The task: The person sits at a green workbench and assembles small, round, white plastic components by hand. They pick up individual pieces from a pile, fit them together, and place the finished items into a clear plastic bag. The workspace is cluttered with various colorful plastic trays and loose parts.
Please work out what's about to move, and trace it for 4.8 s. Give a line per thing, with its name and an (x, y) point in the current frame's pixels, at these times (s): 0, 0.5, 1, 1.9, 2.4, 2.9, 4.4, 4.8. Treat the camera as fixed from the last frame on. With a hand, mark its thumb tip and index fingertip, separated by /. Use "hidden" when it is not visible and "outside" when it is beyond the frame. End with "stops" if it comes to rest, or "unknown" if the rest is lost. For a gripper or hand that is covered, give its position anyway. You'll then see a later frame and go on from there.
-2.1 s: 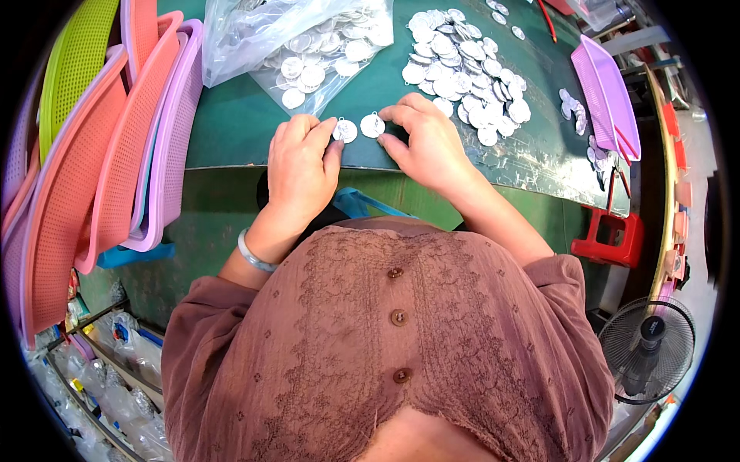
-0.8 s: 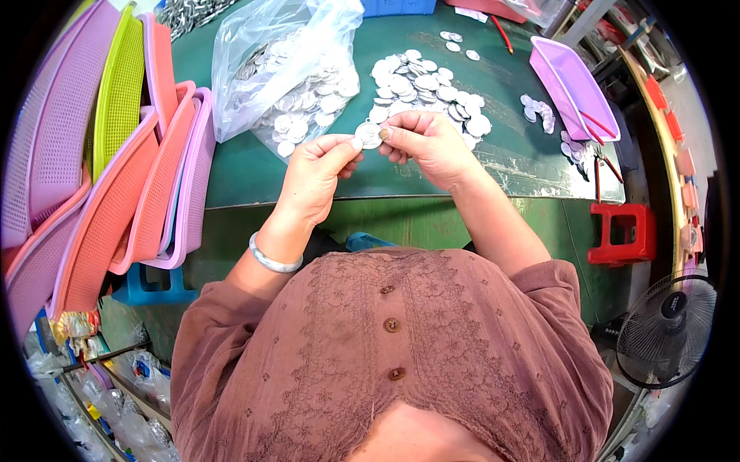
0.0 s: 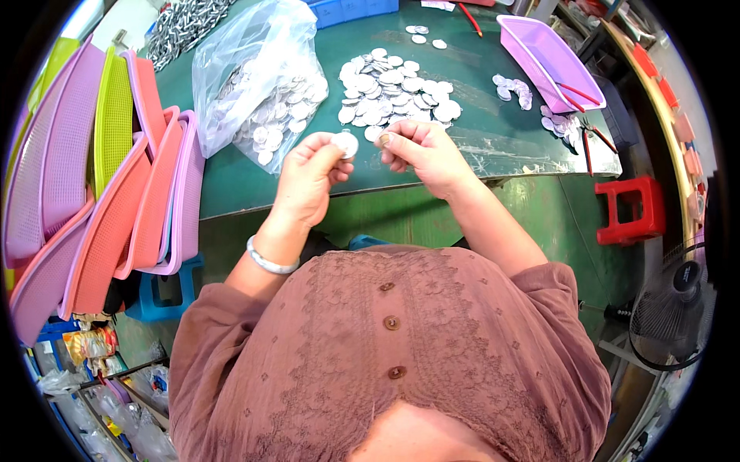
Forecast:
round silver-white disc: (345, 144) (272, 185) (276, 185) (293, 172) (315, 159) hidden hidden hidden
round silver-white disc: (302, 173) (302, 173) (301, 172) (309, 165) (336, 154) (322, 134) hidden hidden
left hand: (340, 145)/(344, 144) (266, 188)/(272, 177) (271, 188)/(278, 177) (296, 174)/(297, 164) (329, 159)/(330, 155) (314, 140)/(317, 134) (320, 116)/(321, 98) (346, 138)/(346, 120)
right hand: (385, 140)/(381, 145) (398, 152)/(396, 149) (312, 179)/(315, 164) (316, 171)/(320, 164) (339, 166)/(336, 151) (430, 140)/(429, 133) (445, 156)/(449, 115) (444, 152)/(450, 110)

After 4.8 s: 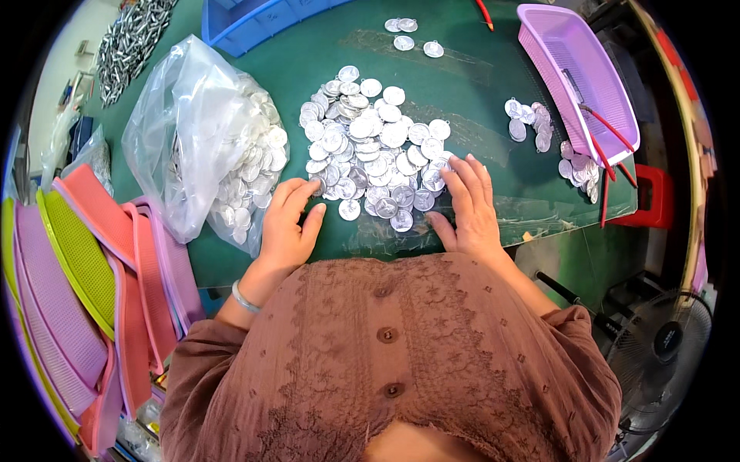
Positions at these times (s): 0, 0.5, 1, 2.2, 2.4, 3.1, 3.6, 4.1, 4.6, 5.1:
round silver-white disc: (349, 209) (349, 209) (349, 209) (407, 172) (404, 174) (400, 176) (404, 175) (403, 174) (404, 174) (405, 180)
round silver-white disc: hidden hidden hidden (440, 162) (439, 166) (432, 183) (426, 198) (426, 197) (427, 199) (418, 198)
left hand: (319, 208)/(316, 184) (314, 233)/(311, 216) (332, 221)/(334, 204) (400, 174)/(394, 172) (391, 181)/(386, 176) (386, 175)/(387, 168) (379, 172)/(391, 168) (383, 177)/(392, 169) (384, 179)/(394, 168) (394, 193)/(400, 179)
right hand: (435, 214)/(445, 169) (454, 185)/(465, 155) (438, 178)/(444, 155) (441, 173)/(447, 151) (441, 172)/(447, 157) (426, 183)/(416, 174) (420, 178)/(415, 178) (423, 177)/(415, 179) (422, 176)/(415, 181) (416, 176)/(408, 179)

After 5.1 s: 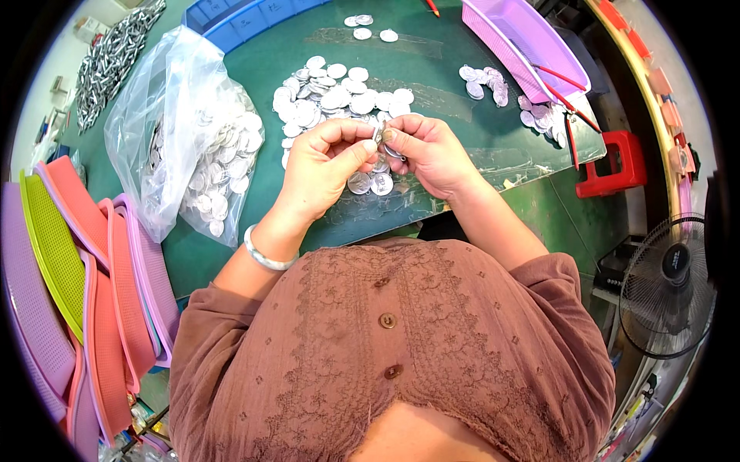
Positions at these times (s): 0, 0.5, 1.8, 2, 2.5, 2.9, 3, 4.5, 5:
round silver-white disc: (378, 134) (376, 137) (378, 132) (371, 133) (361, 130) hidden hidden hidden hidden
round silver-white disc: (393, 152) hidden (399, 156) (399, 149) (399, 130) (391, 138) (389, 139) (372, 128) (373, 127)
left hand: (370, 146)/(374, 133) (363, 137)/(368, 132) (360, 133)/(368, 127) (365, 137)/(368, 125) (356, 136)/(358, 122) (376, 139)/(375, 130) (380, 141)/(379, 134) (356, 131)/(366, 130) (361, 132)/(370, 127)
right hand: (388, 131)/(381, 137) (384, 134)/(376, 135) (389, 134)/(385, 140) (386, 141)/(385, 144) (396, 141)/(390, 103) (386, 149)/(386, 107) (386, 151)/(384, 107) (394, 131)/(395, 96) (393, 131)/(396, 95)

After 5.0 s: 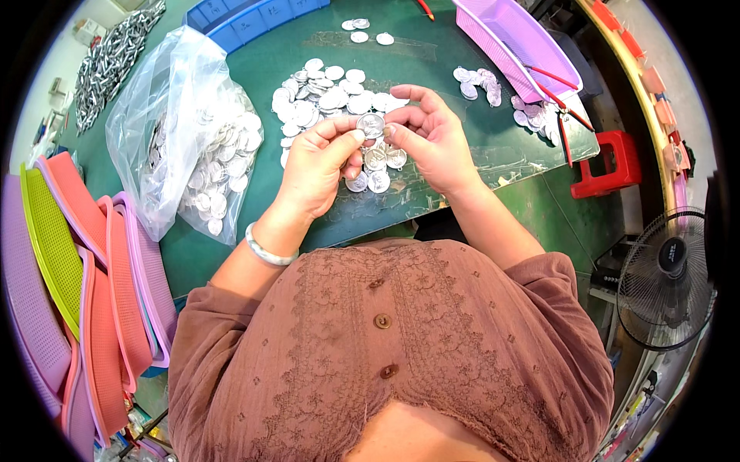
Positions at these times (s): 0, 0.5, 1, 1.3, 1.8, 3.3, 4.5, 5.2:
round silver-white disc: (370, 126) (370, 127) (337, 144) (336, 155) hidden hidden hidden hidden
round silver-white disc: hidden hidden hidden hidden (372, 111) (359, 125) (352, 122) (359, 127)
left hand: (359, 131)/(367, 126) (362, 138)/(366, 127) (335, 131)/(345, 125) (340, 131)/(346, 135) (352, 137)/(356, 140) (349, 127)/(353, 116) (343, 130)/(352, 108) (348, 129)/(352, 126)
right hand: (390, 129)/(392, 95) (392, 132)/(397, 93) (396, 128)/(391, 115) (396, 129)/(390, 121) (397, 118)/(380, 110) (375, 134)/(372, 125) (370, 144)/(369, 138) (374, 134)/(368, 120)

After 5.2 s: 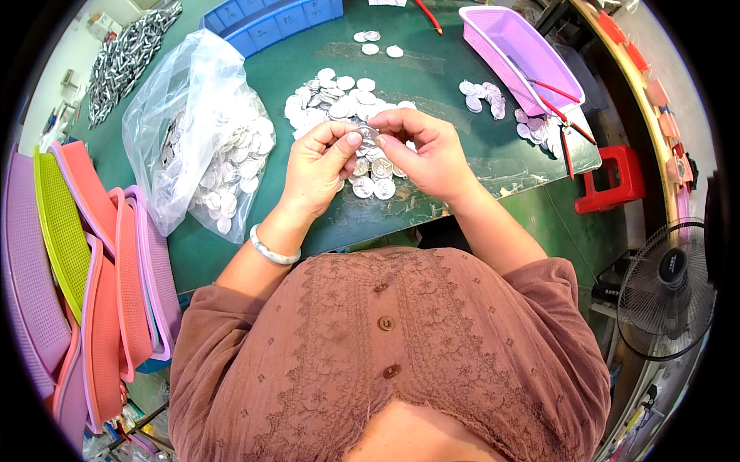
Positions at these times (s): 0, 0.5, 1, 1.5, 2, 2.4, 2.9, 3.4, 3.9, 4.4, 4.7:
round silver-white disc: (368, 135) (371, 139) (372, 137) (350, 155) hidden hidden hidden hidden hidden hidden hidden
round silver-white disc: hidden hidden hidden (405, 121) (383, 141) stops
left hand: (357, 136)/(361, 134) (360, 134)/(364, 137) (358, 130)/(365, 141) (350, 138)/(361, 133) (369, 137)/(377, 145) (373, 144)/(375, 137) (370, 147)/(373, 138) (368, 148)/(374, 138) (369, 147)/(374, 138) (373, 142)/(373, 135) (374, 141)/(376, 142)
right hand: (382, 142)/(377, 129) (388, 140)/(383, 130) (418, 118)/(409, 111) (408, 127)/(414, 114) (402, 139)/(394, 130) (401, 144)/(395, 133) (400, 145)/(396, 134) (400, 147)/(395, 134) (398, 149)/(394, 141) (400, 141)/(391, 138) (401, 139)/(392, 141)

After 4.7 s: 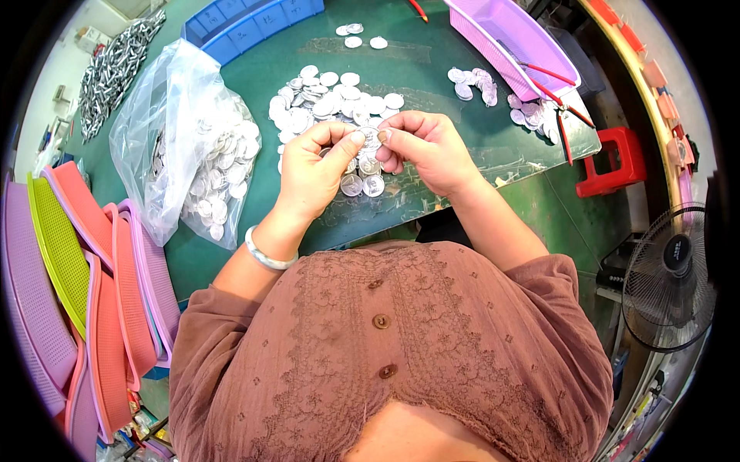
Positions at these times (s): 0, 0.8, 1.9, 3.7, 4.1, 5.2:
round silver-white disc: (369, 139) (345, 164) hidden (343, 163) hidden hidden
round silver-white disc: hidden (410, 124) (385, 139) (358, 149) (358, 163) hidden
round silver-white disc: hidden hidden hidden (413, 125) (396, 129) (378, 143)
left hand: (358, 138)/(360, 139) (353, 149)/(359, 138) (375, 148)/(379, 136) (341, 135)/(359, 134) (366, 145)/(373, 140) (365, 154)/(362, 150)
right hand: (386, 134)/(377, 136) (417, 130)/(418, 115) (397, 145)/(396, 136) (418, 124)/(411, 114) (405, 128)/(397, 114) (387, 148)/(388, 142)

